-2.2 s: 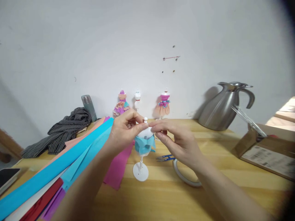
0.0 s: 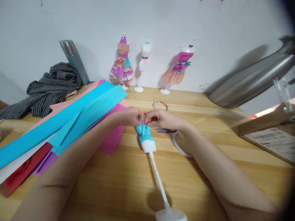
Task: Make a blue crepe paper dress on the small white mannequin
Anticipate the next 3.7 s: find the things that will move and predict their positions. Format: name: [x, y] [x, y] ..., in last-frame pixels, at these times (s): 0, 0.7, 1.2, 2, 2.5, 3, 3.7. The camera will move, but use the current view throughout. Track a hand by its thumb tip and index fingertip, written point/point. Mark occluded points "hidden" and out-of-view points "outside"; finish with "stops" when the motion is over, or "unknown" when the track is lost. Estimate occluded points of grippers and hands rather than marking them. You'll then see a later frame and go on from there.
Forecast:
left hand: [140, 124]/[140, 125] [143, 125]/[142, 125] [142, 124]/[142, 125] [144, 112]/[143, 117] [144, 125]/[140, 125] [143, 128]/[142, 126] [147, 121]/[142, 123]
right hand: [146, 126]/[145, 126] [148, 126]/[148, 127] [148, 126]/[151, 128] [145, 127]/[148, 127] [144, 127]/[148, 128] [147, 123]/[149, 125] [151, 119]/[152, 121]

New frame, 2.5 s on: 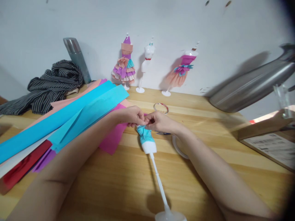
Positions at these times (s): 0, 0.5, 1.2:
right hand: [145, 128]/[149, 129] [149, 124]/[150, 125] [152, 120]/[153, 122]

